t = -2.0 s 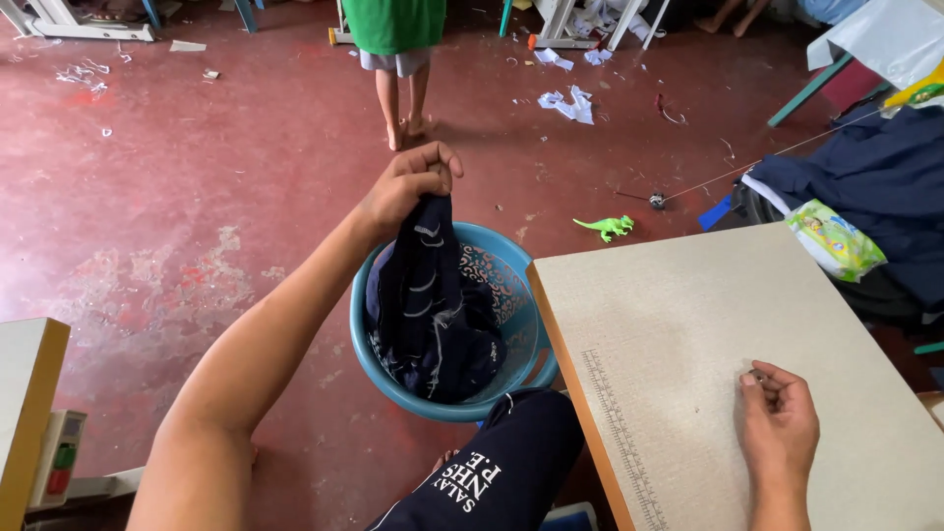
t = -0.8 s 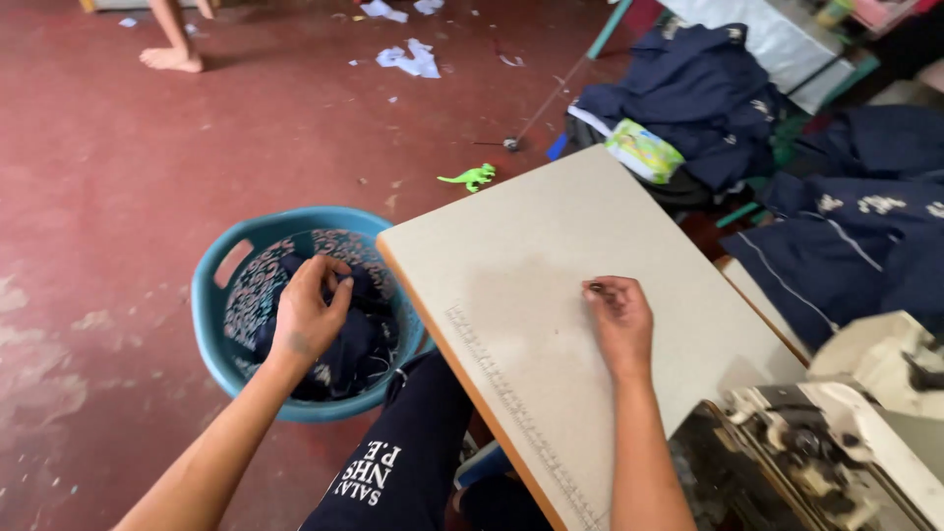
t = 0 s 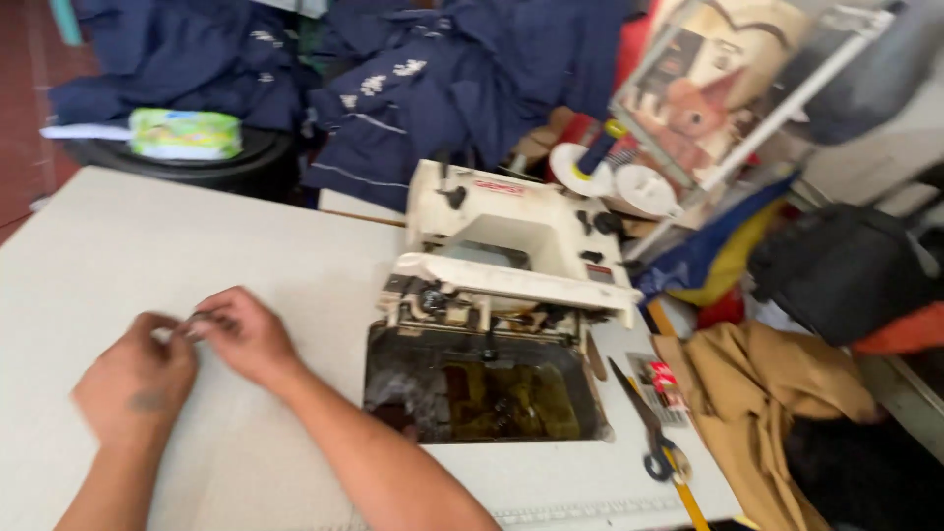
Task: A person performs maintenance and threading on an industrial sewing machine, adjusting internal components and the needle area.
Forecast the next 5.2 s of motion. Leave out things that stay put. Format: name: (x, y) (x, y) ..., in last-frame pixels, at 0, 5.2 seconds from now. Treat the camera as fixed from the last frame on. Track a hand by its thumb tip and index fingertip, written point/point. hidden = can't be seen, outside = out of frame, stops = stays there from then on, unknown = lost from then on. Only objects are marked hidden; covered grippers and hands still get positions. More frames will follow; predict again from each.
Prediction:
left hand: (175, 334)/(178, 338) (130, 307)/(141, 308)

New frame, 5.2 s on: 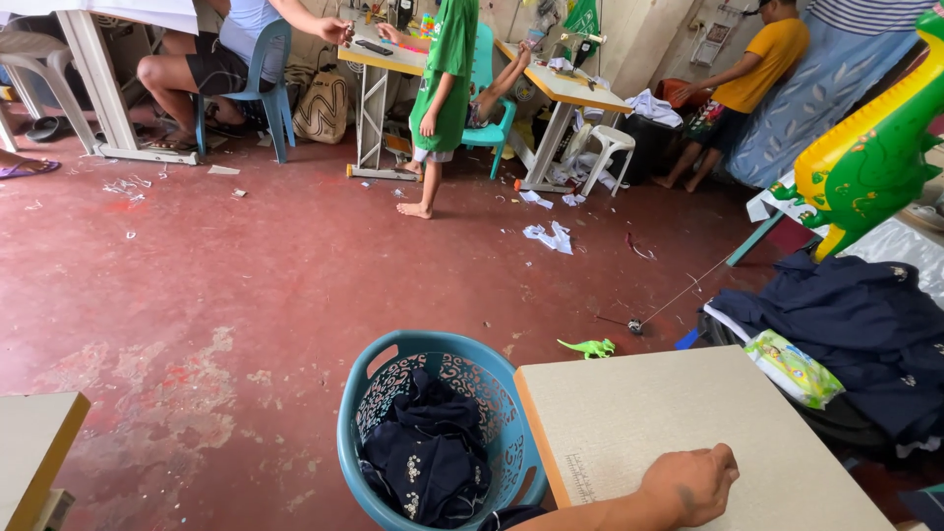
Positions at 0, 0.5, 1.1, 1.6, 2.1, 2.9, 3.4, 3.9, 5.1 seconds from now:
bobbin with white thread: hidden hidden hidden hidden hidden (610, 385) (685, 504) (702, 529) (696, 530)
left hand: (734, 471)/(725, 472) (735, 472)/(723, 472) (601, 367)/(605, 372) (613, 422)/(605, 421) (596, 381)/(593, 396) (606, 398)/(595, 377) (683, 513)/(689, 498) (654, 514)/(679, 491) (686, 519)/(698, 519)

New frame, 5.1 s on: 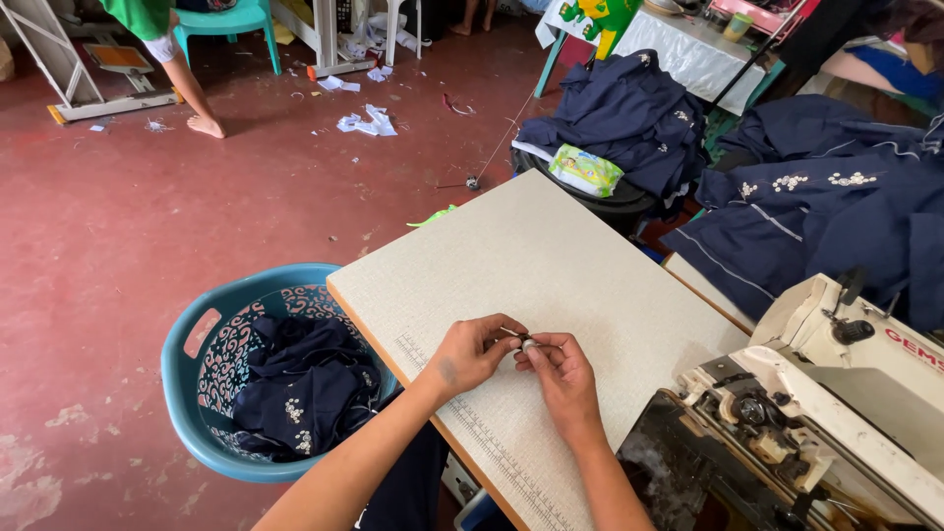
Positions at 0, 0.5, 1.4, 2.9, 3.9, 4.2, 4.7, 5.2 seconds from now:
metal bobbin case: (525, 341) (526, 339) (519, 334) (521, 354) (522, 376) (516, 364) (518, 358) (509, 354)
bobbin with white thread: (527, 345) hidden hidden hidden hidden hidden hidden (506, 355)
left hand: (517, 341)/(526, 335) (522, 347)/(524, 332) (514, 338)/(519, 328) (521, 360)/(522, 339) (522, 380)/(523, 371) (518, 356)/(516, 362) (523, 360)/(523, 354) (511, 349)/(516, 346)
right hand: (529, 350)/(530, 340) (536, 349)/(538, 340) (541, 346)/(535, 352) (535, 353)/(538, 341) (523, 379)/(525, 368) (514, 374)/(517, 354) (511, 366)/(519, 356) (532, 353)/(533, 355)

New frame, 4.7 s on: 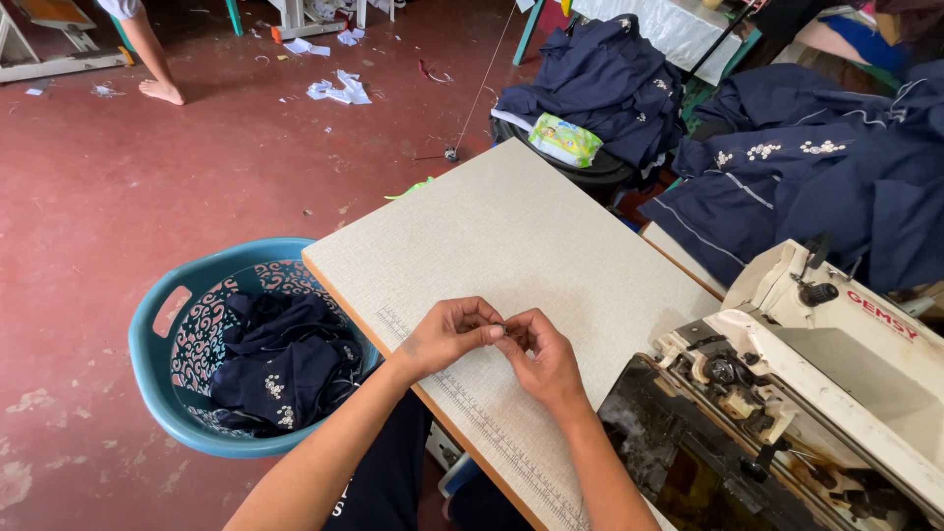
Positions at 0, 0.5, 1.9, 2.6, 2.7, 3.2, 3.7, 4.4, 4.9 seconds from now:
right hand: (496, 338)/(504, 329) (517, 325)/(518, 326) (515, 325)/(514, 335) (538, 313)/(531, 326) (535, 312)/(528, 318) (501, 343)/(512, 314) (504, 343)/(502, 330) (504, 352)/(506, 332) (526, 327)/(522, 324)

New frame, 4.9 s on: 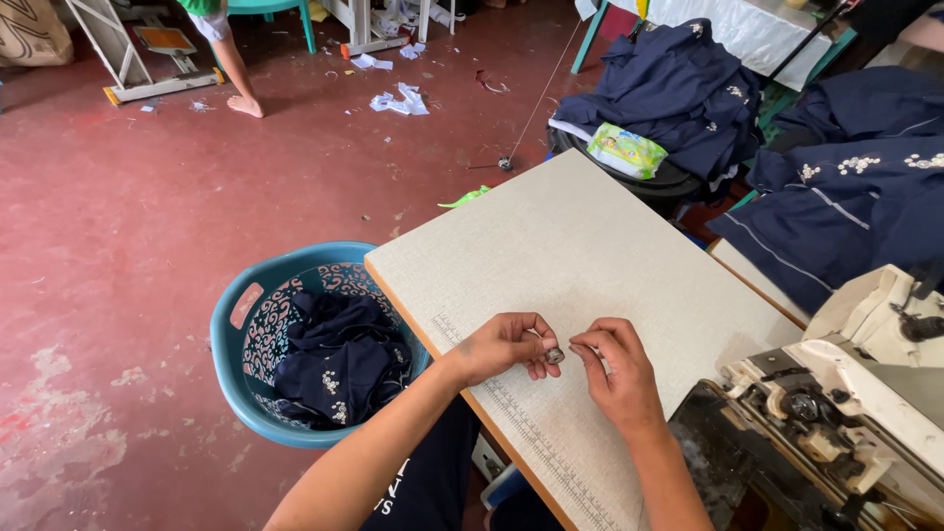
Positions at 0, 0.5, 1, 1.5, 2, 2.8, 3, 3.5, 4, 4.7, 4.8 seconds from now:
metal bobbin case: (553, 355) (573, 360) (617, 309) (744, 393) (791, 401) (791, 395) (792, 395) (795, 401) stops
left hand: (556, 346)/(559, 348) (576, 352)/(579, 352) (610, 300)/(622, 308) (741, 381)/(736, 399) (794, 395)/(778, 397) (792, 407)/(780, 398) (798, 410)/(780, 398) (800, 414)/(777, 389) (789, 420)/(785, 386) (720, 420)/(737, 356) (747, 406)/(769, 346)
right hand: (578, 344)/(574, 341) (584, 339)/(580, 339) (600, 386)/(600, 373) (727, 443)/(749, 406) (799, 447)/(786, 414) (826, 512)/(784, 462) (820, 510)/(777, 461) (806, 504)/(767, 460) (805, 503)/(766, 460) (797, 499)/(763, 457) (790, 496)/(758, 456)

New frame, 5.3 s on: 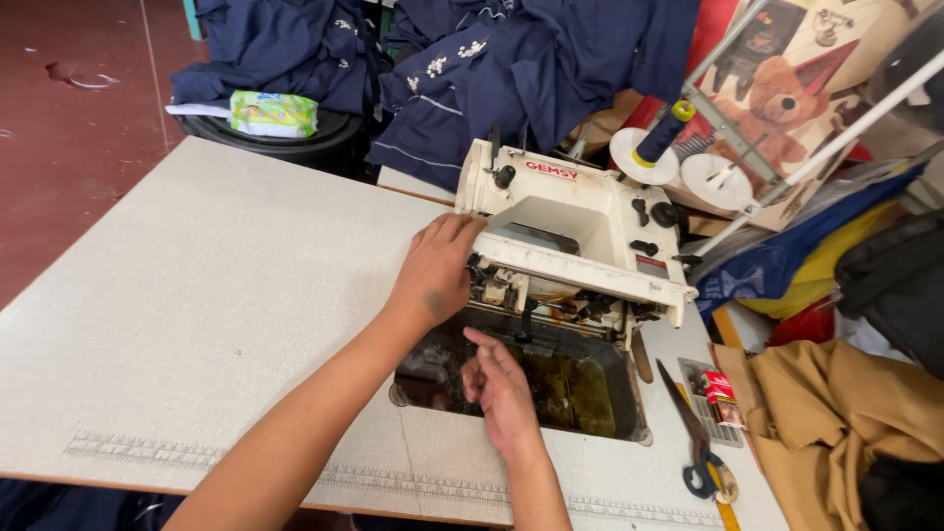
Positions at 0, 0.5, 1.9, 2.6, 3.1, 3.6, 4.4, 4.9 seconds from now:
white Gemsy sewing machine head: (568, 233) (565, 232) (595, 245) (603, 296) (602, 319) (601, 327) (578, 340) (578, 340)
left hand: (451, 268)/(483, 221) (474, 281)/(480, 240) (427, 308)/(473, 295) (474, 281)/(453, 234) (475, 317)/(458, 267) (424, 338)/(442, 297) (420, 300)/(424, 279) (550, 201)/(557, 185)
right hand: (482, 348)/(465, 331) (569, 248)/(569, 228) (529, 223)/(567, 187) (538, 298)/(580, 257) (543, 356)/(572, 316) (540, 382)/(573, 333) (678, 123)/(712, 103) (676, 132)/(684, 117)

